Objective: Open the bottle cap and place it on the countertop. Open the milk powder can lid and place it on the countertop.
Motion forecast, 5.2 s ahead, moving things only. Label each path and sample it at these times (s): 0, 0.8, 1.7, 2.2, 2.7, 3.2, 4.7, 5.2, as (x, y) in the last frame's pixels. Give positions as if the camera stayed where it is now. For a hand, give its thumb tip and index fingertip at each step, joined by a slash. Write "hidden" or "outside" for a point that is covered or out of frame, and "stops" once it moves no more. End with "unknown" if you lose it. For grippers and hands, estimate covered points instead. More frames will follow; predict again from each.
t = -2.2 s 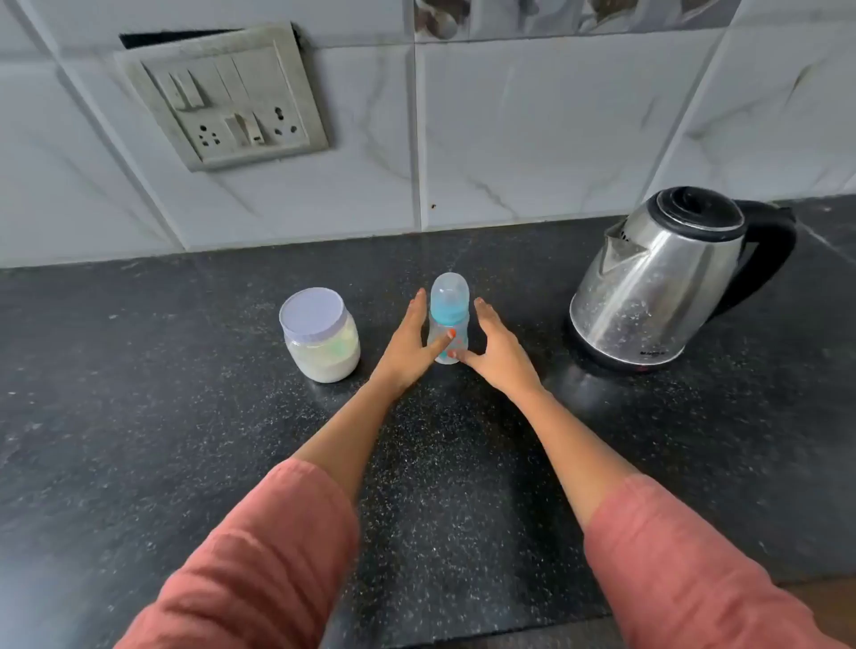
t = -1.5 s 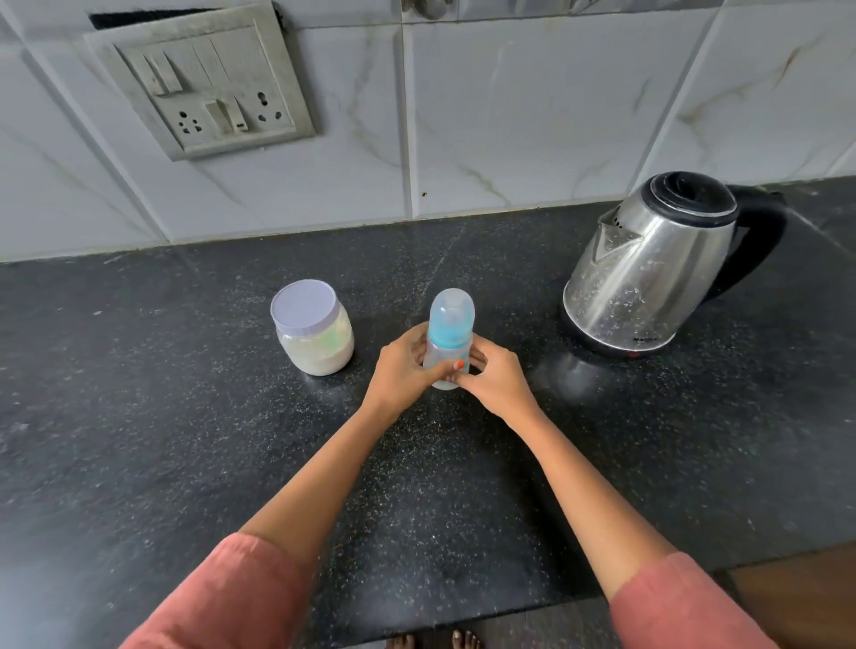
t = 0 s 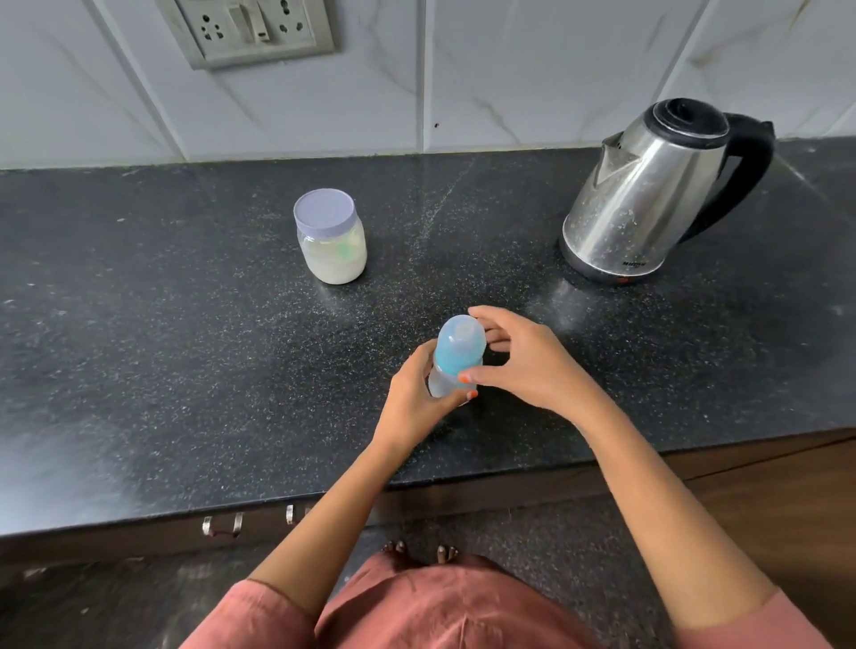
blue and clear bottle cap: (460, 345) (453, 352) (460, 344) (458, 345) (458, 344) (461, 343) (554, 371) (554, 371)
left hand: (475, 391)/(451, 342) (471, 390)/(456, 363) (471, 393)/(459, 349) (471, 392)/(460, 353) (472, 392)/(460, 351) (472, 394)/(457, 351) (420, 378)/(395, 329) (347, 299)/(302, 260)
right hand: (458, 379)/(465, 308) (462, 372)/(434, 345) (443, 349)/(445, 314) (445, 352)/(443, 317) (447, 350)/(443, 313) (455, 358)/(436, 320) (485, 315)/(478, 292) (365, 271)/(375, 219)

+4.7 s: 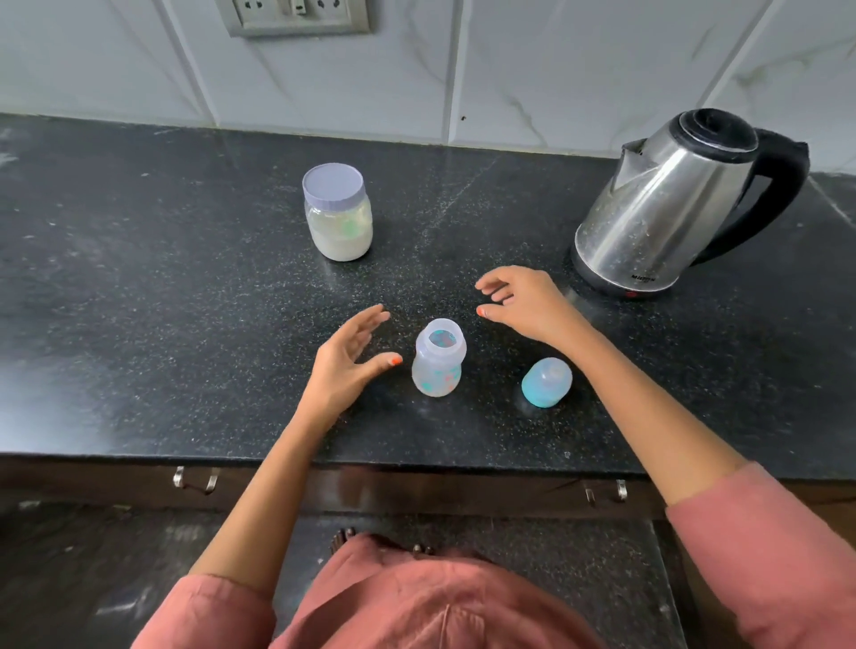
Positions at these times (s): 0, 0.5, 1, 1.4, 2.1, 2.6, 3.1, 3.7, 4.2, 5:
clear milk powder jar: (340, 226) (340, 226) (336, 229) (315, 261) (295, 337) (282, 335) (292, 343) (293, 337) (294, 350) (287, 342)
lavender jar lid: (333, 185) (333, 185) (331, 185) (310, 210) (293, 295) (278, 289) (279, 296) (278, 297) (270, 305) (283, 300)
left hand: (401, 361)/(385, 309) (345, 275)/(307, 231) (345, 250)/(322, 199) (327, 291)/(306, 219) (314, 364)/(289, 287) (329, 350)/(304, 282) (335, 353)/(306, 284) (322, 356)/(306, 288) (329, 357)/(312, 295) (330, 359)/(304, 281)
right hand: (477, 307)/(474, 284) (365, 249)/(384, 200) (339, 230)/(362, 186) (316, 266)/(345, 206) (296, 355)/(334, 284) (258, 325)/(308, 268) (274, 332)/(289, 271) (271, 335)/(258, 282) (258, 325)/(253, 293) (271, 321)/(278, 270)

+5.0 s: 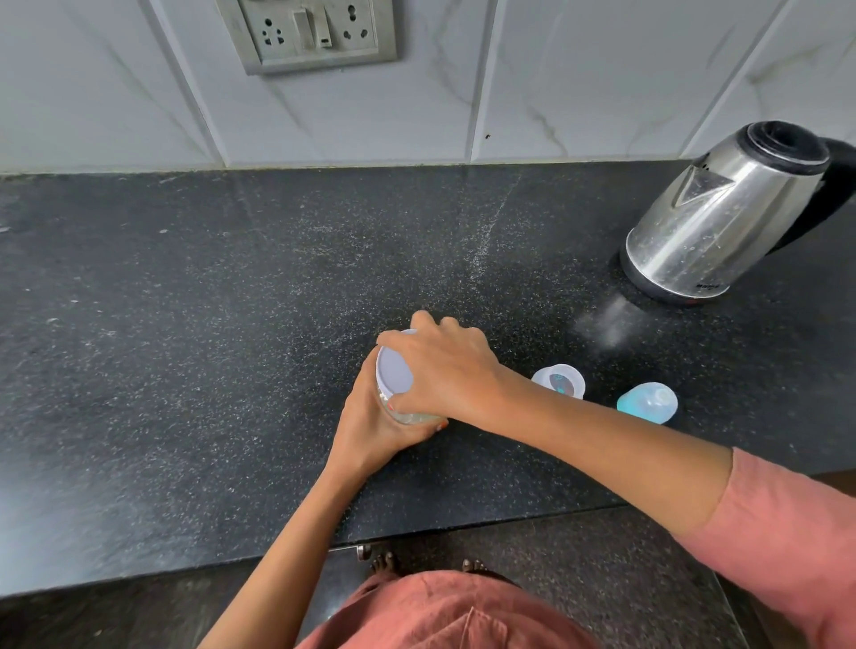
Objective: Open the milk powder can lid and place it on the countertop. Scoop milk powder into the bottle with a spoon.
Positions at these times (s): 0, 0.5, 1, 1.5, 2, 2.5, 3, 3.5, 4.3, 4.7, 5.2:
clear milk powder jar: (409, 413) (418, 381) stops
lavender jar lid: (399, 369) (415, 290) (397, 300) stops
mint green measuring spoon: hidden (432, 375) (432, 375) (432, 375) (433, 373) (425, 359) (408, 362) (433, 385) (415, 381) stops
right hand: (386, 393)/(377, 333) (418, 320)/(377, 273) (389, 321)/(378, 274) (410, 291)/(403, 278) (427, 355)/(421, 342) (431, 332)/(433, 334) (431, 334)/(419, 353) (442, 346)/(453, 363) (413, 364)/(415, 369) stops

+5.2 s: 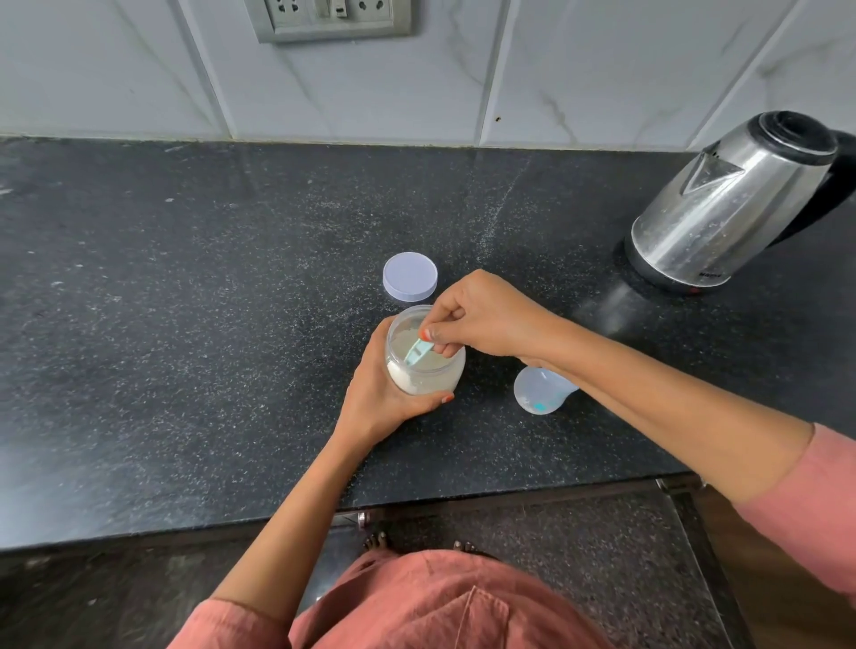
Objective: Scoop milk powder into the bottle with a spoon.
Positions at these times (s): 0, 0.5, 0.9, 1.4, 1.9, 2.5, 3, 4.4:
clear plastic baby bottle: (543, 389) (543, 389) (543, 389) (543, 389) (543, 389) (554, 375) (525, 411) (389, 363)
clear milk powder jar: (424, 355) (427, 354) (427, 355) (425, 360) (440, 364) stops
mint green measuring spoon: (419, 349) (439, 337) (444, 329) (449, 329) (455, 320) (450, 321) (459, 319) (459, 293)
left hand: (455, 393)/(421, 313) (454, 395)/(419, 313) (457, 399)/(418, 313) (450, 404)/(391, 313) (523, 420)/(518, 376) (573, 401)/(560, 347) (558, 443)/(535, 377) (423, 376)/(402, 328)
right hand: (423, 331)/(422, 336) (467, 319)/(461, 319) (471, 312)/(467, 312) (478, 313)/(474, 313) (485, 303)/(479, 302) (481, 301)/(474, 300) (490, 301)/(483, 300) (503, 292)/(499, 283)

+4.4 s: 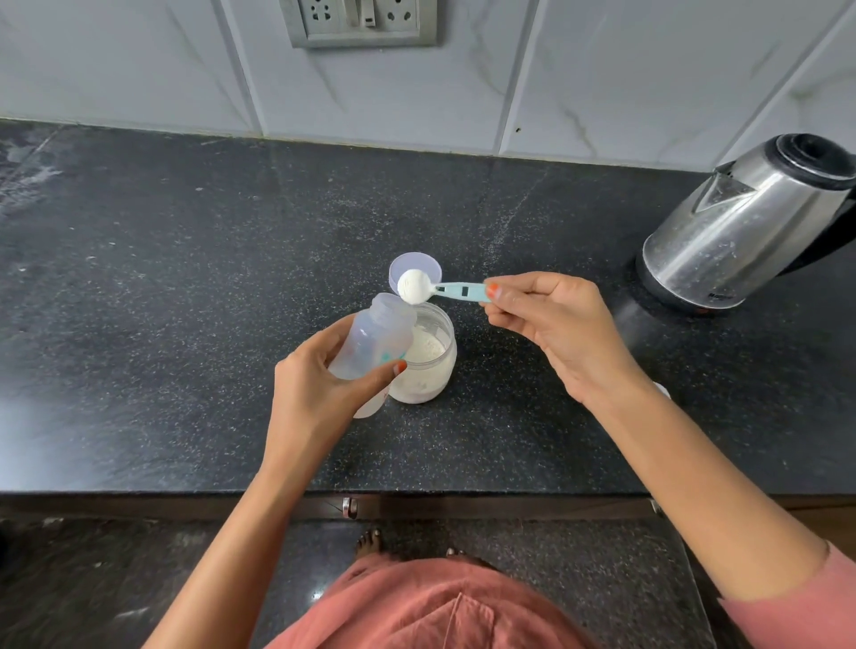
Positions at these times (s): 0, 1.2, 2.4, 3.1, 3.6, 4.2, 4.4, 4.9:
clear plastic baby bottle: (370, 349) (382, 342) (380, 336) (373, 338) (369, 341) (349, 366) (345, 366) (398, 365)
mint green measuring spoon: (444, 289) (430, 304) (437, 307) (429, 320) (441, 306) (418, 340) stops
left hand: (405, 366)/(387, 318) (413, 355)/(399, 314) (410, 356)/(389, 310) (402, 360)/(373, 308) (402, 363)/(370, 311) (381, 389)/(349, 338) (378, 391)/(348, 334) (427, 402)/(400, 333)
right hand: (488, 292)/(484, 282) (472, 326)/(470, 323) (472, 334)/(471, 325) (465, 350)/(466, 345) (473, 338)/(475, 333) (431, 321)/(427, 319) (426, 326)/(424, 318) (467, 324)/(457, 322)

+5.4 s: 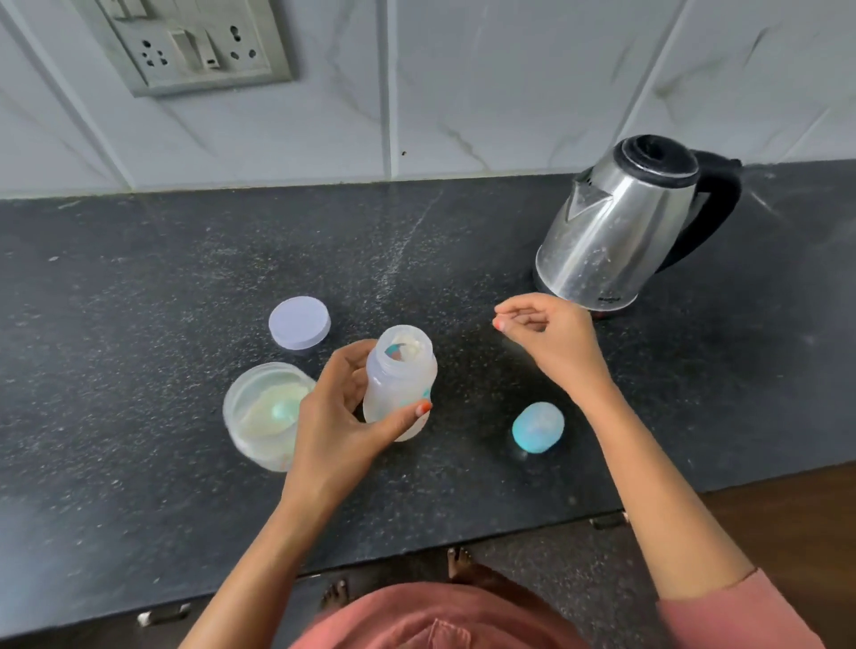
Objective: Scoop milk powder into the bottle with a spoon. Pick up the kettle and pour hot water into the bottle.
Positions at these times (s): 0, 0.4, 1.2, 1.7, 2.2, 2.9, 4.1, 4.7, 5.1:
clear plastic baby bottle: (399, 381) (486, 310) (503, 264) (490, 266) (460, 276) (443, 285) stops
steel electric kettle: (618, 226) (618, 226) (615, 232) (609, 237) (590, 234) (572, 238) (577, 223) (584, 223) (587, 229)
left hand: (430, 416)/(393, 350) (518, 330)/(475, 281) (526, 280)/(491, 242) (510, 283)/(480, 244) (480, 295)/(462, 245) (464, 304)/(440, 263) (464, 307)/(439, 269) stops
right hand: (494, 321)/(492, 310) (666, 228)/(673, 215) (730, 183)/(699, 177) (708, 191)/(703, 181) (674, 176)/(671, 154) (621, 192)/(626, 145) (636, 150)/(611, 132) (642, 151)/(619, 132) (635, 168)/(624, 136)

